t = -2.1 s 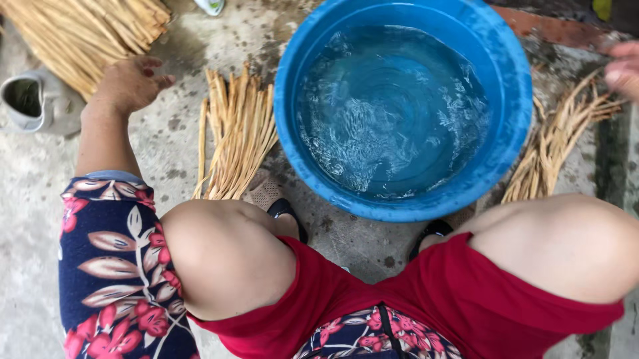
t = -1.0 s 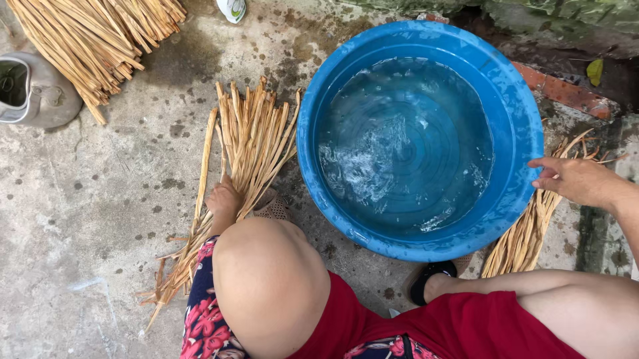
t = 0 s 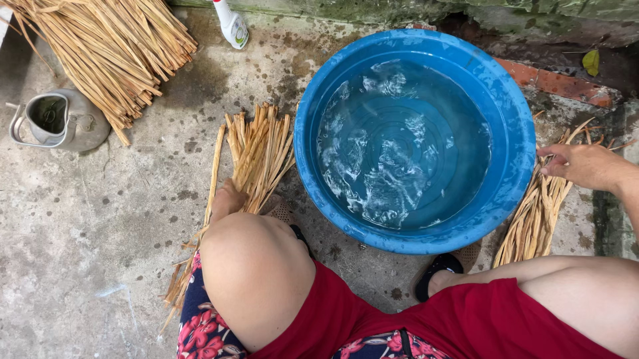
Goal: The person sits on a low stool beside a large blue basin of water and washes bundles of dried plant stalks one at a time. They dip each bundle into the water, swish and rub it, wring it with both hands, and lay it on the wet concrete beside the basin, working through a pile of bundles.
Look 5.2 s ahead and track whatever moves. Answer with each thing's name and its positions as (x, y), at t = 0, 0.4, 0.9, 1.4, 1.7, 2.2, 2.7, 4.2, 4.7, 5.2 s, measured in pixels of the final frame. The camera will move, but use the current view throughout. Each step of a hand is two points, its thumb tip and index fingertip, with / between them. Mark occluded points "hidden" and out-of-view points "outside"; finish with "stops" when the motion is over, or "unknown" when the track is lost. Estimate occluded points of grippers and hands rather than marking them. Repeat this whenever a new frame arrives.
bundle of dried plant stalks: (238, 172) (230, 160) (171, 137) (330, 129) (369, 108) (411, 111) (393, 123) (372, 124) (393, 141) (362, 155)
left hand: (250, 193)/(229, 179) (230, 174)/(224, 164) (189, 136)/(178, 114) (322, 156)/(340, 120) (382, 109)/(407, 92) (355, 165)/(341, 147) (386, 186)/(381, 194) (385, 171)/(382, 179) (397, 247)/(389, 229) (371, 153)/(389, 155)
right hand: (537, 171)/(540, 153) (535, 168)/(538, 150) (525, 162)/(526, 142) (443, 171)/(461, 84) (397, 153)/(404, 121) (448, 157)/(464, 162) (393, 180)/(395, 186) (369, 178)/(370, 173) (383, 175)/(385, 177) (355, 161)/(361, 159)

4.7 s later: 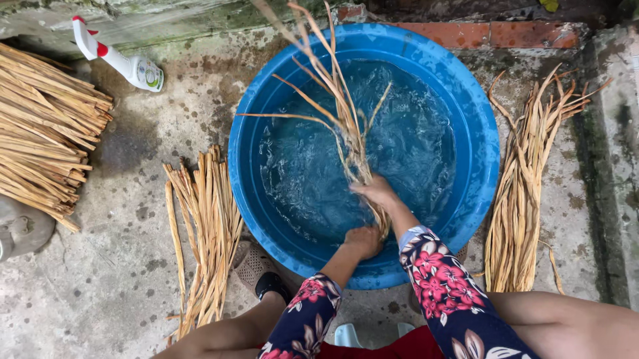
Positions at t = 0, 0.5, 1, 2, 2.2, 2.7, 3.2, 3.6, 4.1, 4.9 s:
bundle of dried plant stalks: (351, 140) (319, 171) (325, 164) (308, 171) (329, 159) (339, 160) (359, 190) (381, 141) (306, 133) (321, 143)
left hand: (384, 250)/(373, 230) (325, 170)/(344, 169) (322, 170)/(345, 165) (315, 161)/(339, 152) (340, 163)/(361, 155) (341, 168)/(356, 162) (385, 210)/(376, 213) (386, 158)/(392, 160) (316, 170)/(299, 169) (296, 157)/(271, 135)
right hand: (350, 181)/(354, 180) (314, 180)/(321, 173) (319, 178)/(327, 161) (302, 188)/(312, 165) (334, 153)/(346, 140) (338, 161)/(347, 142) (343, 168)/(341, 171) (440, 49)/(402, 57) (345, 173)/(347, 163) (348, 192)/(345, 193)

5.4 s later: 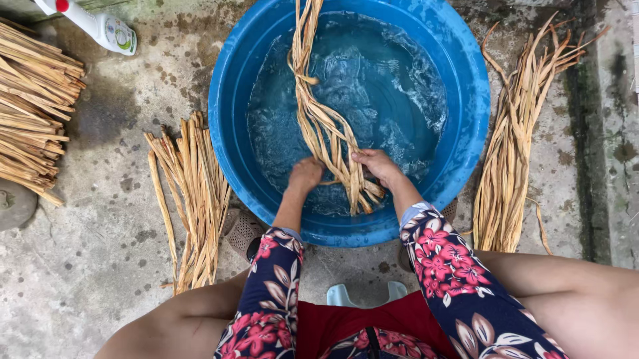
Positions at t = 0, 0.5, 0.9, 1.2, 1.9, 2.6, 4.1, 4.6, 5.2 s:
bundle of dried plant stalks: (315, 115) (314, 112) (320, 119) (314, 121) (315, 125) (310, 116) (304, 92) (312, 114) (368, 161)
left hand: (329, 155)/(324, 156) (344, 156)/(340, 161) (346, 182)/(342, 175) (331, 177)/(325, 168) (355, 200)/(347, 192) (350, 178)/(348, 170) (353, 177)/(351, 182) (261, 178)/(257, 188) (319, 232)/(314, 223)
right hand: (344, 149)/(340, 153) (349, 141)/(345, 145) (359, 141)/(354, 141) (359, 158)/(365, 155) (345, 161)/(345, 154) (345, 180)/(344, 182) (311, 152)/(312, 151) (410, 87)/(390, 94) (403, 97)/(400, 106)

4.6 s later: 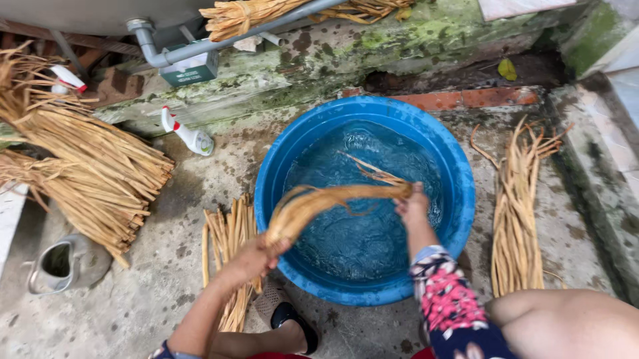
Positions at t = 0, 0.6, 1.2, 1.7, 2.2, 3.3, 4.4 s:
bundle of dried plant stalks: (334, 195) (382, 234) (354, 216) (363, 189) (369, 190) (360, 171) (516, 254)
left hand: (290, 241)/(287, 252) (335, 289)/(333, 285) (347, 288)/(338, 285) (312, 238)/(303, 229) (345, 248)/(342, 251) (349, 183)/(354, 189) (379, 161)/(382, 146)
right hand: (416, 176)/(401, 181) (413, 184)/(411, 191) (346, 217)/(343, 219) (364, 228)/(378, 226) (335, 247)/(339, 257) (362, 232)/(363, 227) (524, 336)/(539, 321)

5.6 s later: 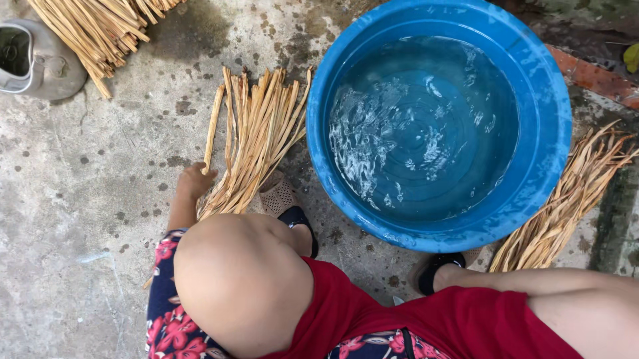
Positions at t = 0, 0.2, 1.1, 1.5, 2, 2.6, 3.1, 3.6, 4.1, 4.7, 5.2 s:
bundle of dried plant stalks: hidden hidden (226, 148) (223, 153) (236, 157) (160, 77) (420, 106) (389, 102) (370, 103) (373, 106) (355, 127)
left hand: (222, 168)/(203, 161) (231, 174)/(199, 167) (231, 167)/(221, 168) (234, 169)/(220, 168) (247, 168)/(225, 172) (187, 106)/(170, 109) (399, 88)/(393, 86) (374, 97)/(363, 91) (388, 142)/(389, 148) (379, 128)/(401, 129) (375, 136)/(387, 140)
right hand: (577, 187)/(577, 146) (570, 182)/(566, 145) (567, 179)/(565, 150) (553, 172)/(550, 145) (562, 185)/(560, 160) (544, 178)/(542, 150) (580, 106)/(587, 77) (473, 142)/(483, 129) (378, 145)/(376, 140) (363, 147)/(376, 136) (360, 149)/(371, 137)

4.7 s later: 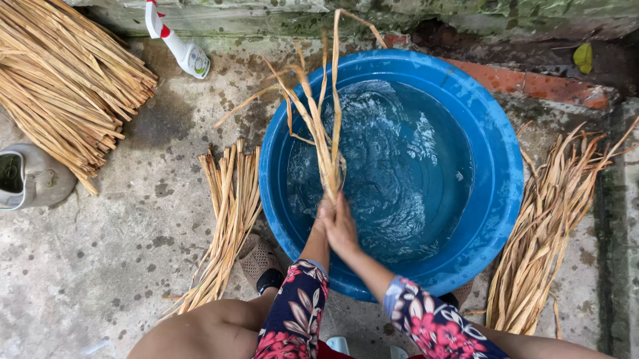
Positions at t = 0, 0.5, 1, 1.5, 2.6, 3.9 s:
bundle of dried plant stalks: (327, 160) (318, 180) (333, 161) (337, 167) (349, 172) (356, 164)
left hand: (338, 179)/(359, 176) (340, 184)/(354, 185) (335, 180)/(351, 183) (363, 207)/(366, 210) (370, 217)/(359, 222) (373, 175)/(377, 173)
right hand: (326, 200)/(339, 185) (325, 201)/(336, 186) (398, 177)/(384, 180) (349, 161)/(354, 155) (359, 180)/(375, 175) (368, 177)/(378, 164)

